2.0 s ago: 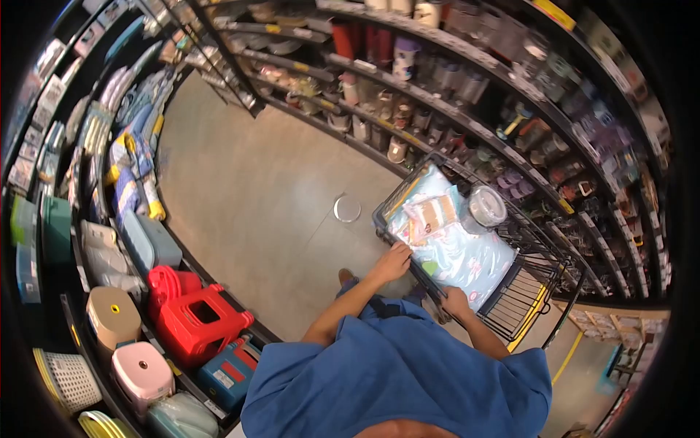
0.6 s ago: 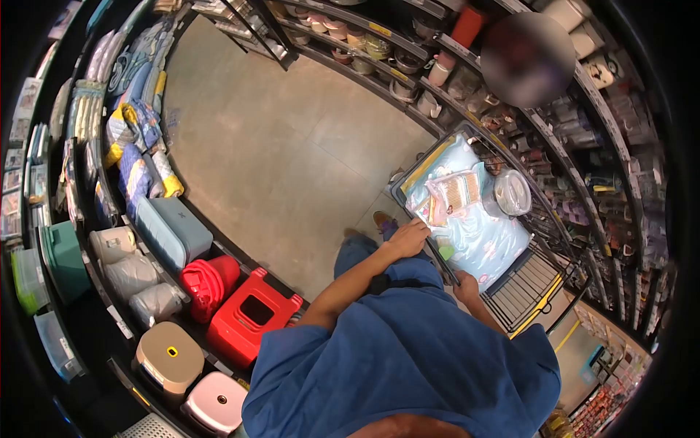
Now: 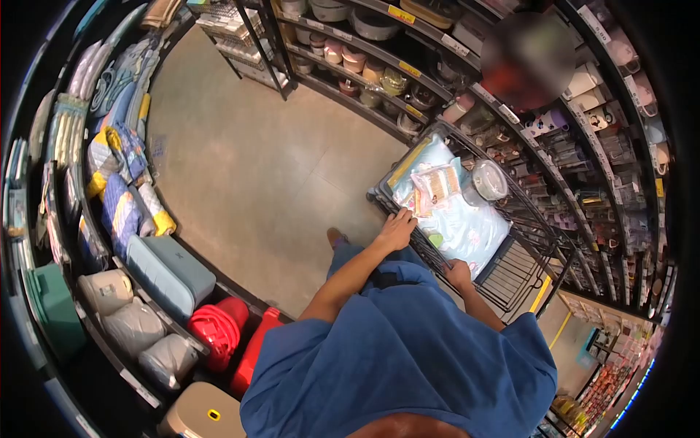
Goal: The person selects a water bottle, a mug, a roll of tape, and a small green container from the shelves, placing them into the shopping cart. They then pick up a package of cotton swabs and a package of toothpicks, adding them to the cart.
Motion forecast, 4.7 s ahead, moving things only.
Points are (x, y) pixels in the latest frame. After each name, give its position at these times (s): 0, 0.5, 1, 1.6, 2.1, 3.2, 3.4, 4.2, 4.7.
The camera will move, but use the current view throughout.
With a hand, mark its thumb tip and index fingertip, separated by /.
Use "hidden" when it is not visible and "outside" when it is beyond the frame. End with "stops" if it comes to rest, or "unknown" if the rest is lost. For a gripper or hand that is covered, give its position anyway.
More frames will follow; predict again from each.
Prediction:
black wire shopping cart: (470, 222) (439, 195) (419, 163) (405, 137) (404, 131) (416, 134) stops
round food container with clear lid: (488, 181) (488, 181) (488, 181) (488, 181) (488, 181) (399, 70) (398, 74) outside outside
left hand: (407, 234)/(415, 221) (365, 203)/(371, 187) (338, 173)/(346, 157) (322, 147)/(329, 134) (311, 137)/(320, 124) (374, 90)/(381, 73) (366, 101)/(377, 80) (426, 18)/outside outside
right hand: (444, 265)/(448, 265) (404, 238)/(406, 235) (379, 212)/(382, 204) (362, 186)/(363, 178) (350, 172)/(351, 166) (389, 101)/(412, 89) (384, 109)/(408, 94) (451, 37)/(492, 28) outside

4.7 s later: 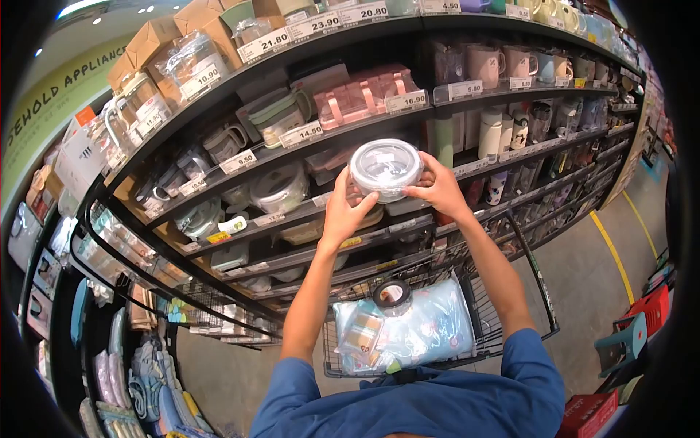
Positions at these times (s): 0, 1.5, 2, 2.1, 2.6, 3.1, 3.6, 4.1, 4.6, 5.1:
round food container with clear lid: (386, 170) (392, 157) (392, 157) (392, 157) (392, 157) (392, 157) hidden hidden hidden hidden
round food container with dark lid: (392, 296) (392, 296) (392, 296) (395, 284) (397, 291) (403, 223) (393, 165) (389, 154) (398, 142) (405, 136)
left hand: (377, 198)/(353, 166) (380, 212)/(377, 205) (376, 321)/(372, 309) (376, 315)/(369, 301) (386, 317)/(378, 299) (388, 266)/(363, 230) (385, 203)/(356, 165) (384, 183)/(353, 152) (382, 156)/(365, 147) (334, 362)/(317, 358)
right hand: (409, 193)/(417, 154) (411, 211)/(421, 195) (423, 315)/(426, 305) (414, 309)/(418, 296) (408, 318)/(413, 298) (419, 261)/(439, 221) (411, 194)/(425, 159) (403, 174)/(418, 141) (407, 149)/(421, 139) (456, 344)/(460, 340)

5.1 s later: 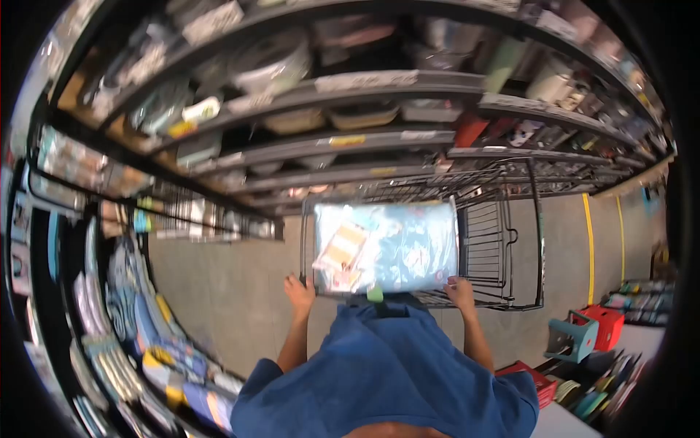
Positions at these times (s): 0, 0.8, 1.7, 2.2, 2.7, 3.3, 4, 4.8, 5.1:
black wire shopping cart: (421, 241) (415, 244) (396, 257) (374, 268) (358, 270) (357, 269) (314, 271) stops
large pack of cotton swabs: (343, 247) (343, 247) (343, 247) (343, 247) (343, 247) (343, 247) (278, 266) (263, 276) (252, 280)
left hand: (311, 279)/(293, 271) (309, 280)/(301, 274) (281, 289)/(275, 289) (265, 293)/(259, 291) (253, 294)/(249, 291) (247, 290)/(239, 284) (261, 283)/(257, 271) (239, 297)/(239, 286) (232, 304)/(232, 293)
right hand: (444, 284)/(449, 280) (437, 290)/(440, 289) (395, 313)/(401, 311) (370, 323)/(375, 322) (356, 325)/(361, 324) (327, 291)/(333, 288) (272, 283)/(283, 287) (253, 296)/(265, 297) (251, 297)/(261, 297)

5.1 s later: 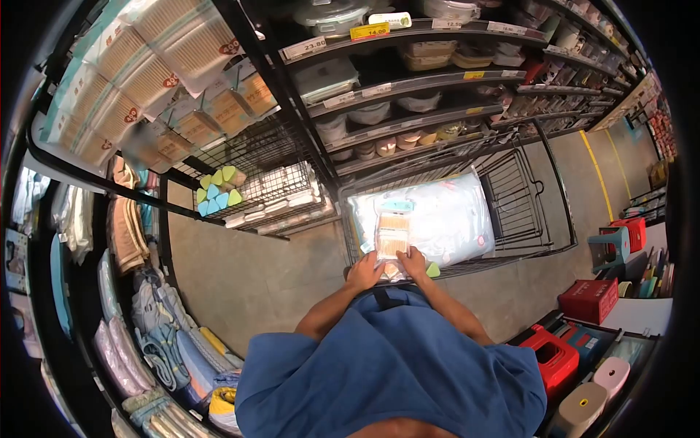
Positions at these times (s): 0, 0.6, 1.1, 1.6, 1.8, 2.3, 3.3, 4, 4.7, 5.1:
large pack of cotton swabs: (394, 232) (376, 239) (367, 214) (207, 137) (104, 98) (103, 99) (88, 108) (85, 112) (86, 113) (93, 103)
left hand: (384, 265)/(376, 254) (378, 270)/(367, 265) (370, 254)/(360, 250) (205, 214)/(179, 196) (101, 180)/(88, 167) (87, 163)/(91, 149) (74, 172)/(81, 157) (73, 174)/(78, 158) (74, 168)/(82, 154) (85, 148)/(93, 138)
right hand: (399, 252)/(405, 250) (390, 262)/(391, 258) (386, 249)/(387, 237) (234, 205)/(225, 168) (118, 160)/(113, 124) (97, 151)/(108, 125) (85, 157)/(95, 133) (85, 158)/(93, 132) (85, 153)/(95, 127) (97, 142)/(109, 118)

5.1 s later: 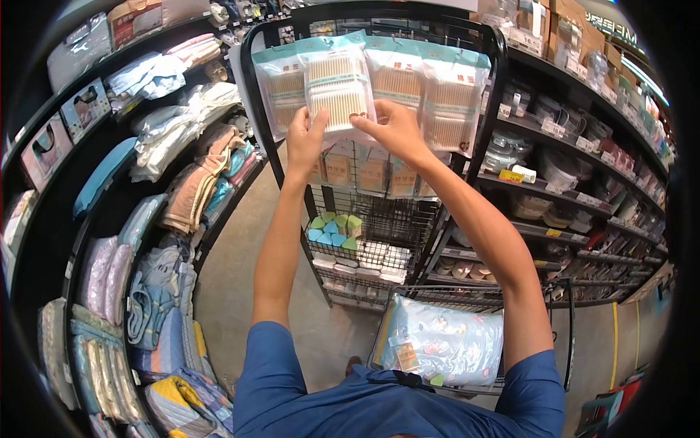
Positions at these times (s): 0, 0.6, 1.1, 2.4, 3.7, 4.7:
large pack of cotton swabs: (337, 85) (337, 101) stops
small pack of toothpicks: (406, 354) (406, 354) (408, 357) (396, 305) (433, 195) (432, 181)
left hand: (325, 111)/(325, 110) (332, 235)/(323, 224) (405, 352)/(404, 346) (401, 320)/(396, 306) (439, 214)/(422, 193) (428, 223)/(418, 202)
right hand: (357, 121)/(363, 114) (458, 278)/(458, 268) (440, 364)/(446, 361) (406, 323)/(406, 313) (431, 223)/(438, 202) (429, 225)/(440, 205)

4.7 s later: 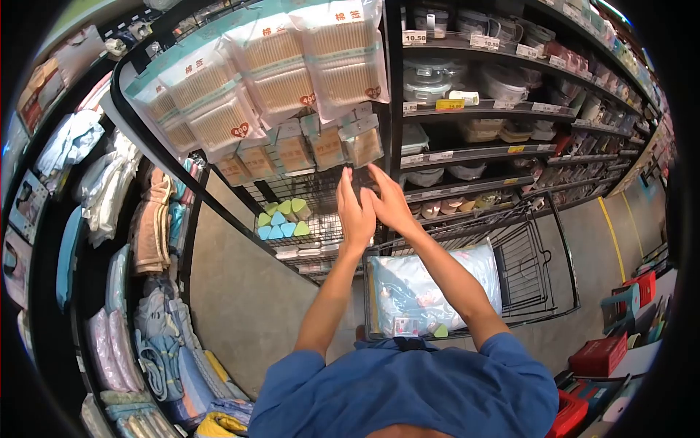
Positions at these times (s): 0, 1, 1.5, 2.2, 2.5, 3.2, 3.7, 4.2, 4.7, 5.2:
small white printed box: (404, 325) (404, 325) (404, 325) (404, 325) (397, 307) (336, 249) (334, 246) hidden hidden hidden
left hand: (365, 189)/(347, 169) (392, 327)/(389, 318) (402, 319)/(395, 313) (397, 331)/(397, 324) (390, 319)/(388, 302) (330, 255)/(323, 246) (327, 247)/(318, 242) (335, 278)/(326, 265) (376, 309)/(378, 303) (431, 332)/(436, 320)
right hand: (370, 189)/(374, 162) (416, 322)/(414, 317) (439, 317)/(439, 317) (410, 330)/(415, 328) (406, 317)/(406, 307) (345, 257)/(342, 245) (341, 246)/(347, 239) (356, 261)/(359, 255) (430, 305)/(428, 304) (444, 330)/(441, 329)

